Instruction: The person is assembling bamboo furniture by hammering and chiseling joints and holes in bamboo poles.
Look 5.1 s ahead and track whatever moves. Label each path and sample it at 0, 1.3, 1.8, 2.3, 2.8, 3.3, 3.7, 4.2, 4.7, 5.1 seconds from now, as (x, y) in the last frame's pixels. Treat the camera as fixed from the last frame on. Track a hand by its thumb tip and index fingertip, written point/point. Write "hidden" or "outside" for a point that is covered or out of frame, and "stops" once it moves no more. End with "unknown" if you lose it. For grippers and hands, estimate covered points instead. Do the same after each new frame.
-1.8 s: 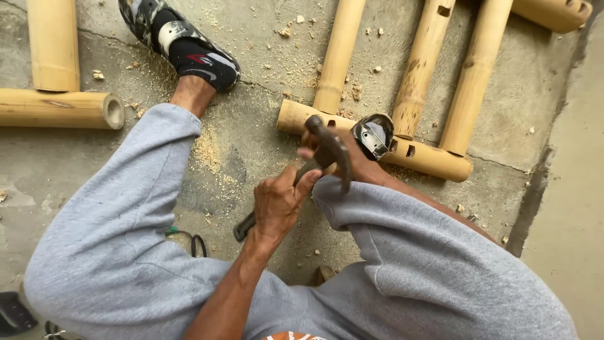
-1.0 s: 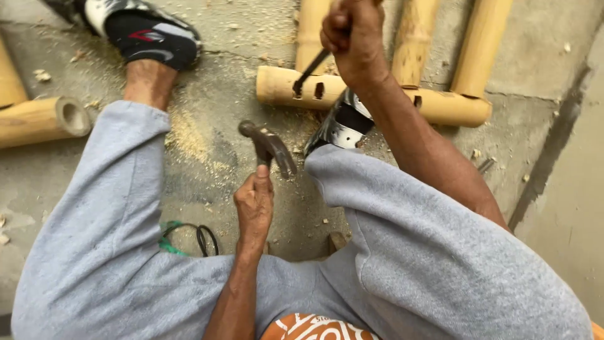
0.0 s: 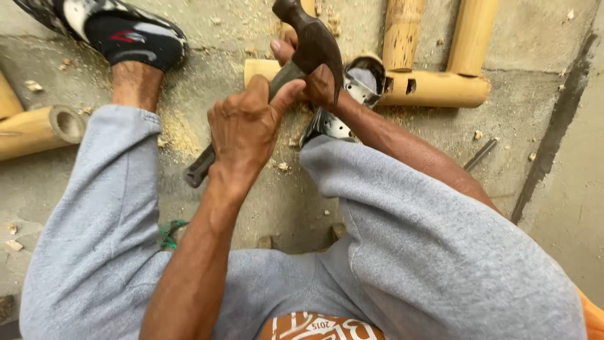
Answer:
claw hammer: (282, 80) (244, 156) (257, 158) (287, 135) (277, 160) (222, 177) (285, 124) (292, 121) (252, 123) (290, 107)
wooden-handled chisel: hidden (317, 73) (313, 74) (308, 107) (302, 144) (309, 76) (312, 73) (316, 69) (319, 65) hidden
left hand: (299, 91)/(265, 114) (241, 176)/(244, 196) (257, 192)/(251, 193) (306, 148)/(266, 158) (275, 180)/(285, 152) (221, 195)/(238, 204) (293, 147)/(271, 149) (310, 137)/(268, 150) (257, 145)/(239, 163) (313, 123)/(272, 134)
right hand: (275, 51)/(289, 65) (292, 70)/(301, 82) (290, 68)/(295, 69) (304, 99)/(295, 87) (283, 137)/(284, 120) (283, 73)/(292, 80) (294, 67)/(298, 47) (284, 66)/(289, 61) (297, 61)/(287, 60) (300, 67)/(297, 69)

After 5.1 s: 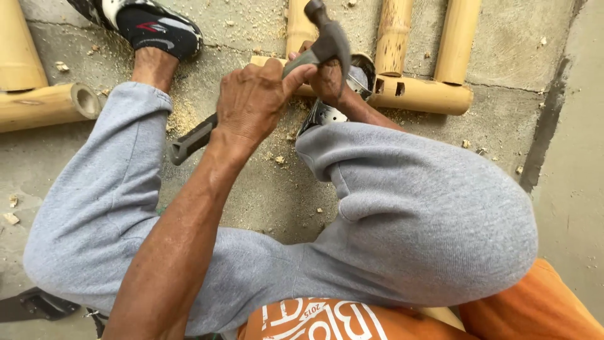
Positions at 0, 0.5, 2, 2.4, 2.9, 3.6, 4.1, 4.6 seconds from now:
claw hammer: (292, 69) (298, 69) (289, 95) (297, 86) (282, 93) (233, 117) (278, 109) (283, 97)
wooden-handled chisel: hidden hidden (302, 75) hidden hidden (315, 70) (306, 83) (306, 103)
left hand: (311, 82)/(275, 97) (319, 87)/(286, 100) (307, 102)/(270, 110) (312, 98)/(276, 109) (300, 102)/(266, 109) (226, 130)/(229, 155) (288, 115)/(263, 130) (292, 111)/(266, 129)
right hand: (302, 58)/(300, 62) (293, 55)/(295, 53) (293, 75)/(300, 74) (296, 70)/(301, 69) (300, 68)/(304, 70) (300, 63)/(306, 69) (288, 86)/(294, 85) (300, 88)/(303, 83)

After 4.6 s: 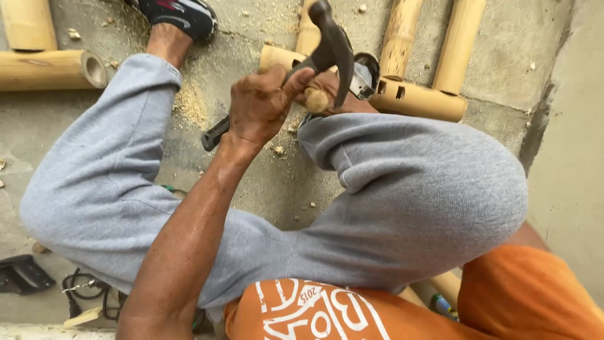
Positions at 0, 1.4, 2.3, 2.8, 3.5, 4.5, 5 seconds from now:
claw hammer: (297, 73) (295, 78) (244, 118) (267, 145) (271, 140) (283, 99) (241, 118)
wooden-handled chisel: (312, 93) hidden (313, 68) (286, 97) (294, 92) (295, 72) (331, 37)
left hand: (306, 85)/(277, 104) (313, 89)/(284, 96) (242, 131)/(242, 150) (279, 148)/(263, 158) (283, 142)/(264, 156) (300, 105)/(276, 122) (240, 125)/(244, 151)
right hand: (309, 78)/(312, 74) (300, 60)/(306, 68) (292, 61)/(299, 70) (272, 100)/(275, 89) (276, 93)/(278, 88) (278, 70)/(281, 64) (320, 24)/(319, 38)

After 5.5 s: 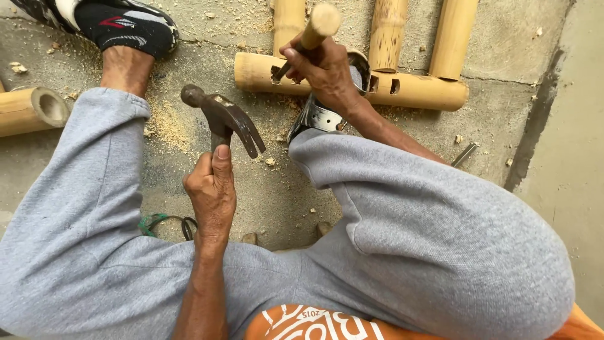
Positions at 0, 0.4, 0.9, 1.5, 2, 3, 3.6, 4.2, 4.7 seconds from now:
claw hammer: (221, 140) (258, 90) (277, 73) (217, 145) (215, 186) (256, 169) (279, 173) (290, 148) (262, 173)
wooden-handled chisel: (304, 43) (305, 48) (303, 48) (302, 47) (317, 70) (300, 108) (292, 97) (297, 84) (294, 114)
left hand: (222, 153)/(227, 177) (266, 104)/(247, 131) (298, 86)/(259, 102) (224, 156)/(225, 181) (228, 189)/(231, 192) (270, 174)/(254, 189) (289, 175)/(269, 177) (295, 145)/(275, 158) (269, 179)/(258, 199)
right hand: (292, 49)/(292, 43) (308, 64)/(287, 46) (289, 62)/(279, 45) (280, 35)/(288, 46) (309, 75)/(308, 60) (298, 120)/(293, 115) (283, 125)/(285, 104) (284, 85)/(287, 88) (279, 131)/(281, 121)

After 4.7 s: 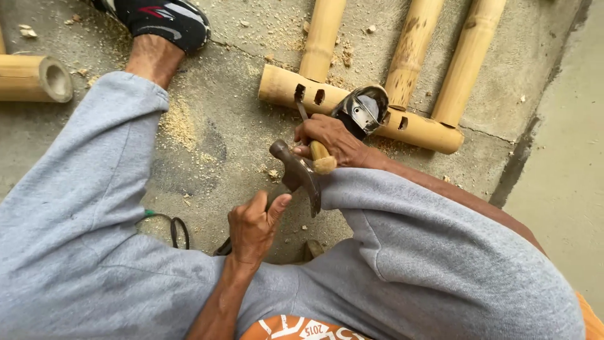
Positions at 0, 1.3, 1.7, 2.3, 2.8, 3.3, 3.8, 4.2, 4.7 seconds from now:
claw hammer: (278, 193) (303, 163) (284, 200) (308, 155) (272, 184) (279, 197) (288, 204) (292, 188) (288, 208)
wooden-handled chisel: (314, 140) (313, 120) (320, 141) (319, 119) (305, 145) (312, 148) (315, 145) (316, 140) (324, 141)
left hand: (286, 200)/(269, 217) (317, 170)/(291, 183) (297, 206)/(274, 218) (324, 165)/(294, 176) (274, 194)/(264, 212) (286, 203)/(269, 219) (295, 212)/(276, 224) (301, 196)/(281, 205) (296, 216)/(272, 228)
right hand: (297, 153)/(300, 144) (301, 132)/(303, 126) (300, 154)/(306, 147) (299, 121)/(306, 117) (293, 163)/(300, 154) (305, 157)/(297, 148) (308, 162)/(307, 149) (301, 147)/(306, 142) (307, 151)/(311, 142)

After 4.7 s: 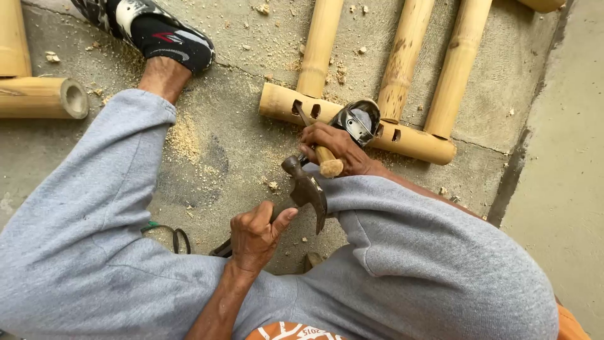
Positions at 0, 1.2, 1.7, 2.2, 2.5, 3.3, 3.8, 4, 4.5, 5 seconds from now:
claw hammer: (284, 208) (292, 189) (277, 201) (285, 151) (227, 168) (263, 209) (259, 199) (269, 187) (281, 199) (273, 199)
wooden-handled chisel: (317, 144) (306, 143) (311, 144) (316, 134) (338, 77) (280, 152) (285, 149) (286, 143) (294, 145) (292, 147)
left hand: (292, 214)/(270, 228) (296, 202)/(281, 217) (285, 208)/(270, 225) (285, 160)/(276, 180) (227, 183)/(239, 200) (276, 212)/(261, 225) (270, 205)/(259, 218) (276, 200)/(272, 206) (286, 204)/(280, 209) (279, 205)/(273, 216)
right hand: (302, 153)/(305, 144) (297, 176)/(295, 153) (292, 156)/(301, 151) (303, 154)/(302, 125) (315, 66)/(319, 82) (271, 164)/(279, 160) (266, 157)/(282, 151) (271, 155)/(279, 151) (279, 150)/(286, 147) (272, 157)/(287, 152)

